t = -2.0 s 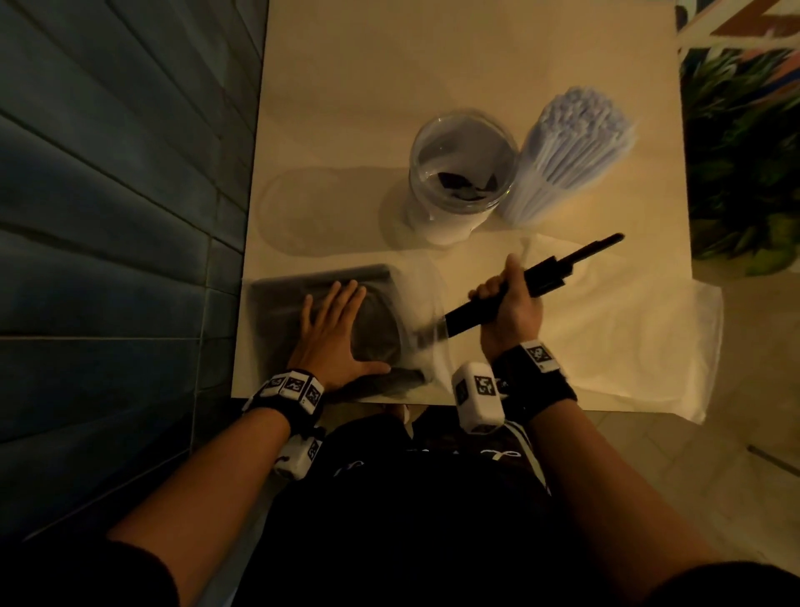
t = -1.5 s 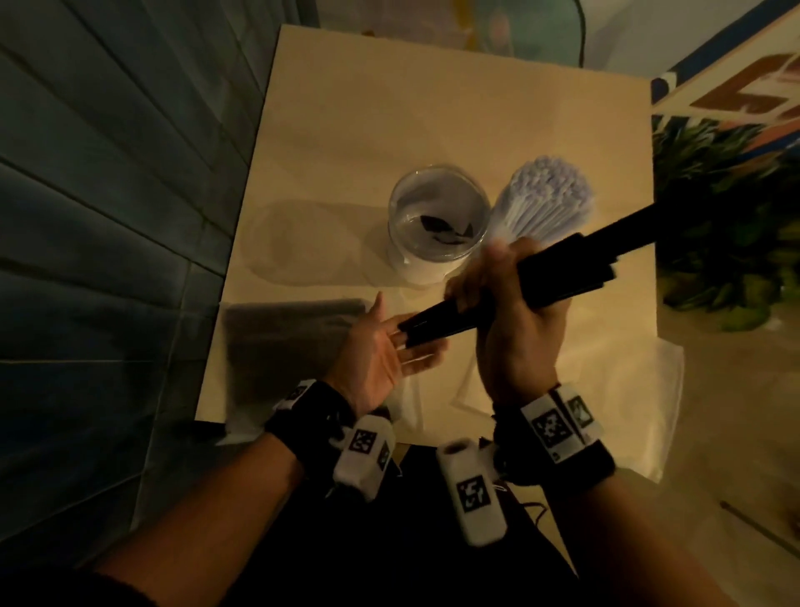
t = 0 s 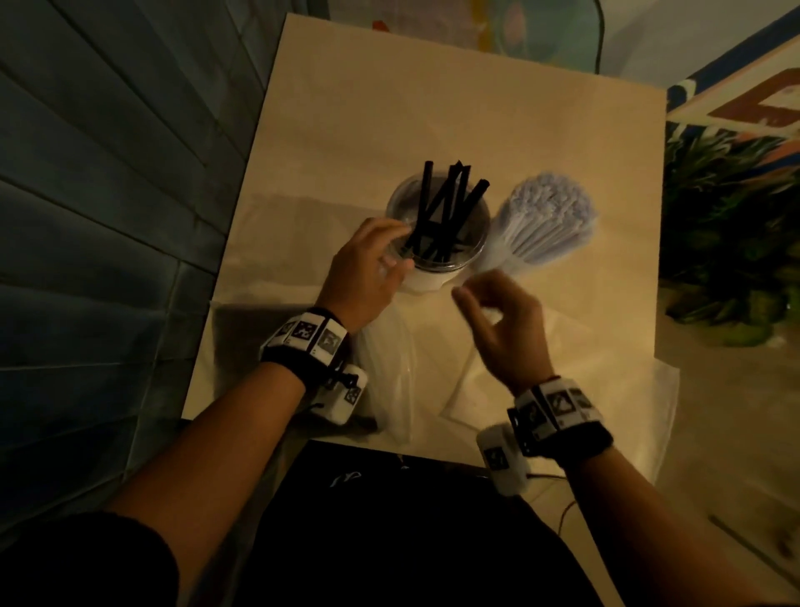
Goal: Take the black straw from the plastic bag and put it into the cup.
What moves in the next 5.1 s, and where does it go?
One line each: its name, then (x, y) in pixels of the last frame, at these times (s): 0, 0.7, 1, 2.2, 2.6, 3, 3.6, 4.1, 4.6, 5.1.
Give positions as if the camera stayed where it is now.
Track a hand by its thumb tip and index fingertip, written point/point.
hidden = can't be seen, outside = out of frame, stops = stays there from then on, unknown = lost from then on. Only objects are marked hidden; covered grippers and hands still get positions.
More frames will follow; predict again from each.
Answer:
bunch of black straws: hidden hidden hidden (417, 355) (427, 344) (466, 334) (442, 305) (519, 179) hidden hidden
left hand: (411, 258)/(408, 230) (333, 406)/(318, 324) (336, 403)/(319, 323) (341, 397)/(322, 317) (342, 394)/(324, 315) (344, 395)/(325, 314) (359, 296)/(407, 311) (370, 325)/(363, 319) (332, 402)/(314, 316) (334, 397)/(316, 313)
right hand: (460, 287)/(463, 294) (370, 380)/(361, 369) (381, 375)/(380, 370) (394, 362)/(394, 377) (413, 330)/(404, 333) (495, 281)/(490, 301) (430, 249)/(435, 271) (494, 122)/(496, 155) (480, 134)/(495, 139) (413, 367)/(402, 366)

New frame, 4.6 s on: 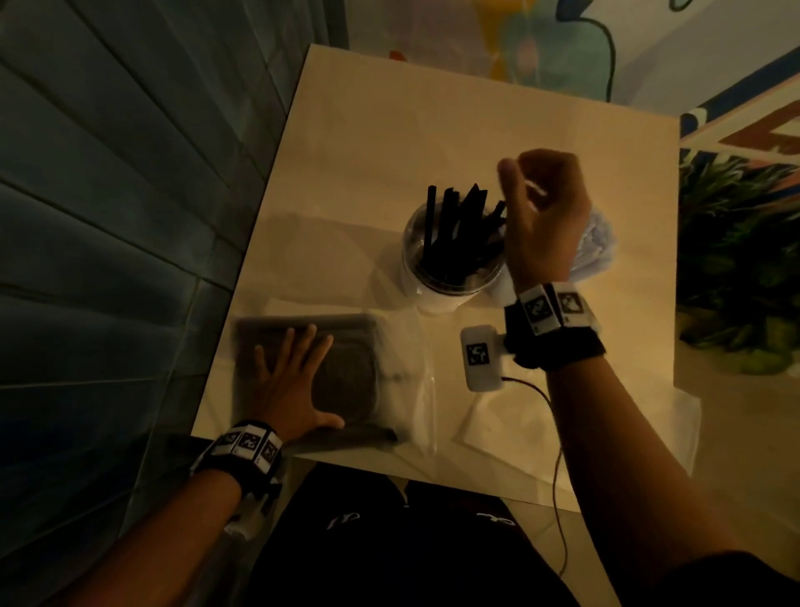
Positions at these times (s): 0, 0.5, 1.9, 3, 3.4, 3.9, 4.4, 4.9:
bunch of black straws: hidden hidden hidden (441, 381) (430, 362) (443, 368) (448, 351) (451, 340)
right hand: (504, 163)/(518, 167) (426, 390)/(415, 389) (408, 383)/(402, 370) (416, 395)/(411, 393) (391, 368)/(392, 366) (389, 380)/(391, 379) (388, 366)/(388, 370) (389, 362)/(389, 369)

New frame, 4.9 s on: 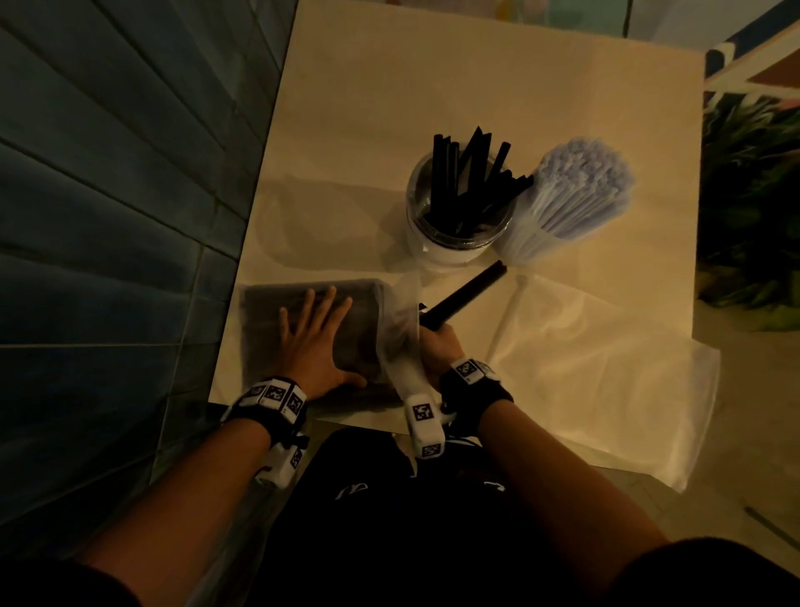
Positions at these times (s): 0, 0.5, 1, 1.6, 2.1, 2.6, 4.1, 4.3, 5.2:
bunch of black straws: (460, 298) (472, 300) (633, 271) (590, 197) (450, 213) (357, 250) hidden hidden hidden
left hand: (366, 381)/(347, 298) (365, 381)/(345, 298) (390, 370)/(364, 285) (437, 312)/(431, 338) (414, 281)/(409, 289) (395, 267)/(399, 297) (347, 384)/(325, 299) stops
right hand: (397, 323)/(398, 330) (414, 308)/(412, 316) (560, 269)/(568, 263) (498, 227)/(466, 257) (432, 279)/(428, 295) (406, 298)/(419, 263) (482, 243)/(473, 250) (442, 336)/(427, 334) (425, 317)/(410, 329)

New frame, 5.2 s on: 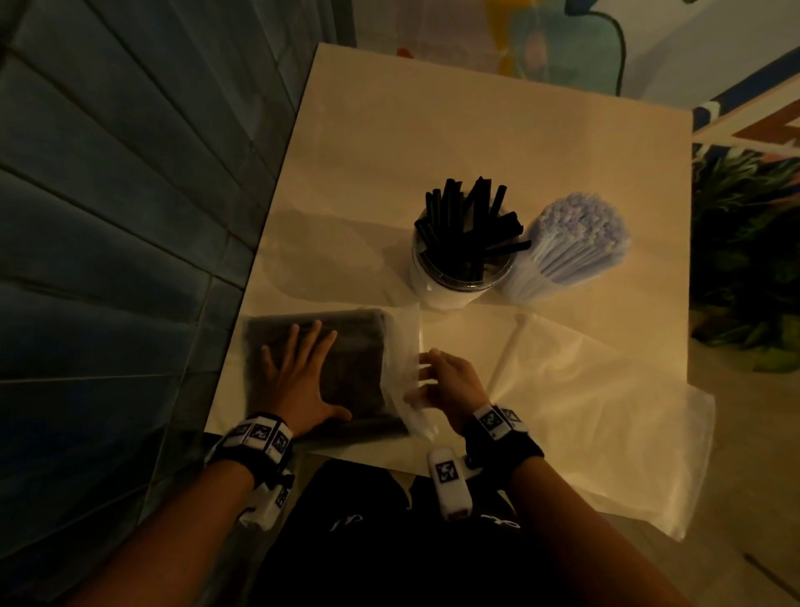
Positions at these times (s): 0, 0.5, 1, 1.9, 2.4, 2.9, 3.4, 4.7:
bunch of black straws: hidden hidden hidden hidden (446, 352) (492, 346) (495, 320) (522, 291)
left hand: (351, 415)/(332, 331) (355, 417)/(335, 331) (357, 418)/(335, 331) (364, 417)/(343, 332) (363, 414)/(343, 329) (365, 411)/(343, 326) (479, 391)/(465, 320) (457, 294)/(486, 300)
right hand: (427, 354)/(411, 365) (396, 377)/(389, 366) (387, 373)/(384, 361) (439, 363)/(446, 356) (411, 354)/(409, 366) (497, 322)/(498, 331) (462, 308)/(480, 312) (474, 272)/(484, 311)

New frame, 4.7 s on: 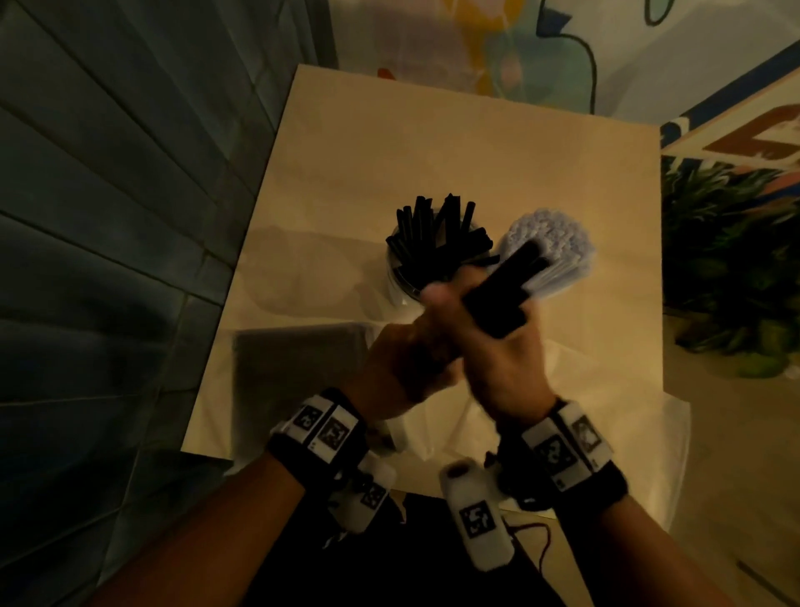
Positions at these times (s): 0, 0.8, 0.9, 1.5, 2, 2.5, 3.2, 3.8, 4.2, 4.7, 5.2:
left hand: (423, 309)/(452, 315) (433, 289)/(398, 226) (434, 286)/(402, 221) (459, 253)/(445, 197) (404, 266)/(375, 210) (333, 431)/(319, 344) (336, 429)/(325, 346) (340, 430)/(332, 350) stops
right hand: (427, 290)/(440, 328) (484, 272)/(506, 257) (465, 289)/(499, 259) (432, 232)/(450, 225) (473, 269)/(482, 277) (405, 387)/(395, 376) (388, 371)/(385, 368) (383, 359)/(383, 357) (375, 368)/(378, 362) (374, 373)/(376, 367) (411, 379)/(415, 373)

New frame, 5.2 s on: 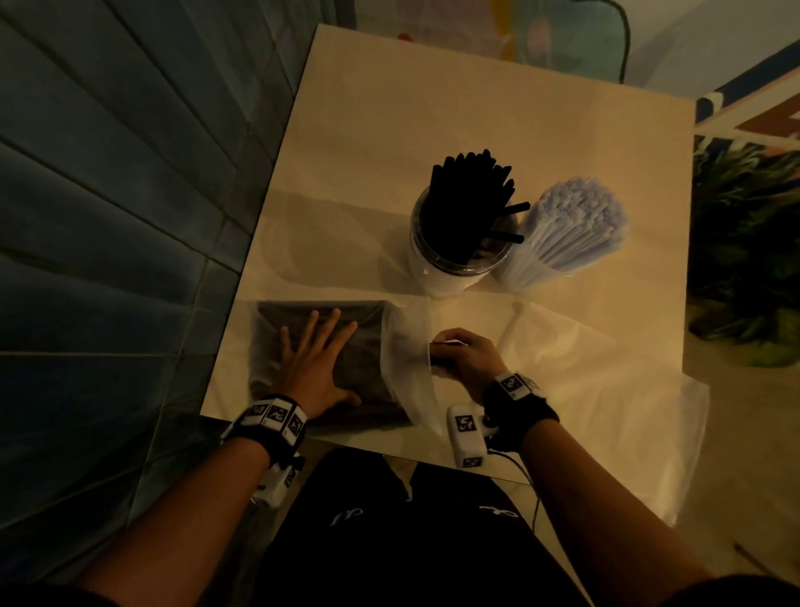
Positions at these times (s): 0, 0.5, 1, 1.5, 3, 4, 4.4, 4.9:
bunch of black straws: hidden (442, 336) (459, 336) (458, 325) (576, 256) (462, 304) (600, 161) hidden
left hand: (361, 400)/(352, 321) (361, 400)/(353, 321) (362, 401)/(354, 322) (365, 400)/(358, 322) (385, 294)/(410, 306) (412, 326)/(424, 342) (396, 315)/(384, 306) (353, 380)/(341, 325)
right hand: (429, 351)/(433, 345) (409, 349)/(407, 351) (421, 342)/(418, 349) (415, 331)/(412, 340) (503, 266)/(500, 270) (400, 291)/(410, 314) (542, 134)/(542, 165) (591, 201)/(591, 208)

